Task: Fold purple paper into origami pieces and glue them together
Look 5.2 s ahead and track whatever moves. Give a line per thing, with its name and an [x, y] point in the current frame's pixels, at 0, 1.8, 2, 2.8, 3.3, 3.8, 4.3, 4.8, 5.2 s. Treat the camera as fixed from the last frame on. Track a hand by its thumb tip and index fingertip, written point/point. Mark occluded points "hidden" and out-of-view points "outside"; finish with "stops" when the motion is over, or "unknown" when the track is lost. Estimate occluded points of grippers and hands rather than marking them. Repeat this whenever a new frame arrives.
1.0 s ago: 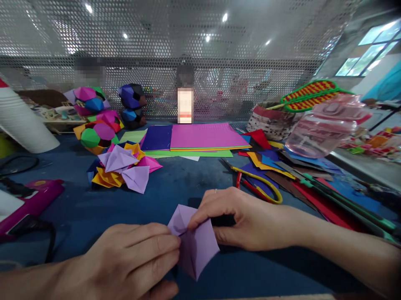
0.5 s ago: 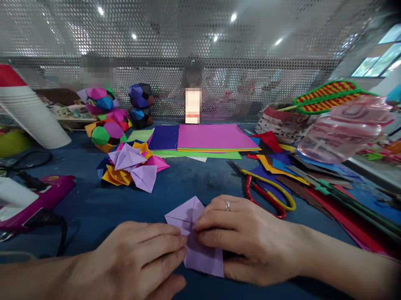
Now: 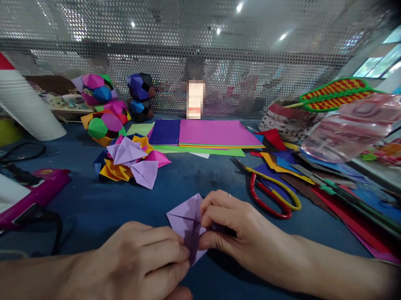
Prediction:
light purple origami paper: [189, 227] [197, 226] [198, 231] [176, 191] [172, 192] [179, 191] [175, 198] [178, 193] [180, 186]
left hand: [193, 287]/[190, 270] [178, 236]/[192, 241] [178, 199]/[189, 188] [180, 187]/[178, 168] [176, 188]/[177, 170] [173, 182]/[179, 178] [173, 181]/[177, 181] [176, 184]/[177, 172] [181, 211]/[176, 167]
right hand: [197, 239]/[205, 238] [206, 219]/[214, 212] [209, 203]/[210, 205] [191, 190]/[197, 166] [185, 197]/[190, 176] [199, 188]/[198, 169] [195, 199]/[192, 171] [201, 195]/[193, 171] [202, 192]/[194, 178]

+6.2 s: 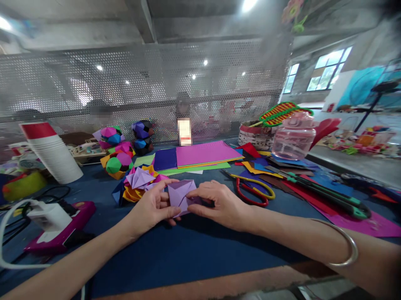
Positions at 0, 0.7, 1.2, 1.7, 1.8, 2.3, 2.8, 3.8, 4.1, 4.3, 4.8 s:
light purple origami paper: [181, 196] [181, 195] [184, 203] [185, 203] [187, 203] [188, 204] [186, 202] [183, 207] [182, 208] [186, 210] [186, 203]
left hand: [186, 209]/[179, 182] [185, 203]/[180, 187] [186, 208]/[180, 184] [184, 202]/[181, 188] [183, 202]/[181, 192] [183, 205]/[181, 189] [186, 211]/[182, 189] [181, 194]/[182, 185] [183, 200]/[184, 191] [183, 200]/[184, 191] [182, 199]/[180, 184]
right hand: [190, 208]/[186, 201] [198, 204]/[191, 206] [199, 212]/[187, 214] [201, 206]/[192, 212] [202, 204]/[194, 209] [201, 203]/[194, 208] [193, 217]/[194, 206] [203, 213]/[193, 219] [202, 215]/[192, 224] [197, 206]/[187, 197] [191, 205]/[193, 208]

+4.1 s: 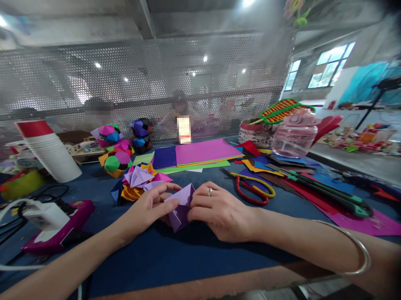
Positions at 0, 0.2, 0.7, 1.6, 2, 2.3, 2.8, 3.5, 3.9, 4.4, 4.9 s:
light purple origami paper: [180, 207] [184, 209] [185, 202] [184, 196] [185, 191] [186, 189] [185, 193] [183, 201] [183, 202] stops
left hand: [181, 199]/[183, 190] [182, 199]/[183, 190] [181, 198]/[178, 183] [170, 188]/[170, 196] [169, 184]/[173, 187] [179, 194]/[180, 186] [180, 194]/[178, 204] [185, 207]/[179, 210] [185, 206]/[180, 208] [177, 188]/[179, 194] [171, 186]/[176, 198]
right hand: [201, 214]/[190, 223] [196, 205]/[185, 196] [189, 204]/[192, 207] [194, 198]/[193, 198] [194, 193]/[192, 192] [193, 193]/[192, 190] [194, 197]/[194, 197] [187, 211]/[191, 206] [187, 211]/[186, 206] [192, 213]/[189, 207] [191, 212]/[189, 206]

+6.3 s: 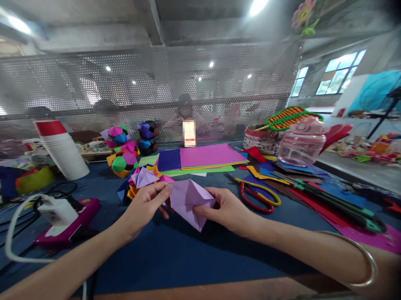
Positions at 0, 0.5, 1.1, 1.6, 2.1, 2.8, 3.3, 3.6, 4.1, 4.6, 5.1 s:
left hand: [175, 187]/[174, 199] [176, 189]/[174, 201] [178, 188]/[174, 201] [177, 189]/[173, 203] [176, 189]/[173, 203] [177, 190]/[173, 205] [178, 190]/[173, 204] [177, 191]/[172, 206] stops

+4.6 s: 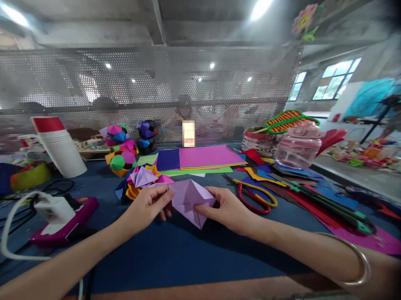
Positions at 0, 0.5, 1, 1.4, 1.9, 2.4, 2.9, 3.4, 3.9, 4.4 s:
light purple origami paper: [192, 203] [190, 202] [191, 201] [190, 208] [190, 228] [178, 216] [177, 217] [178, 219] [179, 224] [181, 225]
left hand: [179, 193]/[170, 206] [180, 193]/[173, 208] [176, 190]/[173, 180] [174, 191]/[174, 175] [185, 221]/[193, 209] [179, 191]/[177, 200] [177, 192]/[173, 199] [178, 197]/[179, 188] [178, 203]/[186, 192] [181, 210]/[186, 203]
right hand: [195, 209]/[192, 204] [195, 210]/[193, 204] [196, 211]/[192, 203] [195, 219]/[191, 210] [198, 235]/[201, 231] [192, 224]/[187, 224] [192, 224]/[187, 224] [192, 228]/[188, 225] stops

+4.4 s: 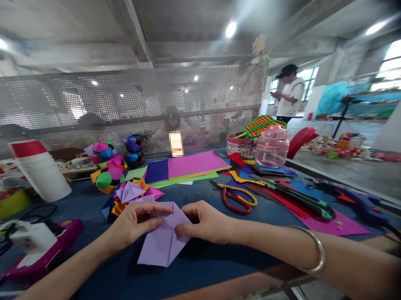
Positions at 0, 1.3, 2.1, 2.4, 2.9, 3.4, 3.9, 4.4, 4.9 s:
light purple origami paper: [166, 235] [176, 199] [179, 204] [179, 208] [178, 218] [172, 212] [177, 208] [169, 215] [166, 217]
left hand: [165, 220]/[171, 212] [163, 209]/[164, 194] [162, 216]/[167, 201] [162, 219]/[166, 198] [163, 216]/[164, 190] [165, 216]/[165, 215] [174, 217]/[174, 219] [174, 218]/[172, 203] [170, 216]/[171, 206]
right hand: [178, 234]/[175, 234] [181, 208]/[178, 203] [182, 216]/[178, 212] [183, 219]/[183, 222] [190, 224]/[184, 230] [171, 235]/[173, 213] [183, 213]/[180, 213] [180, 212]/[173, 214] [181, 217]/[170, 214]

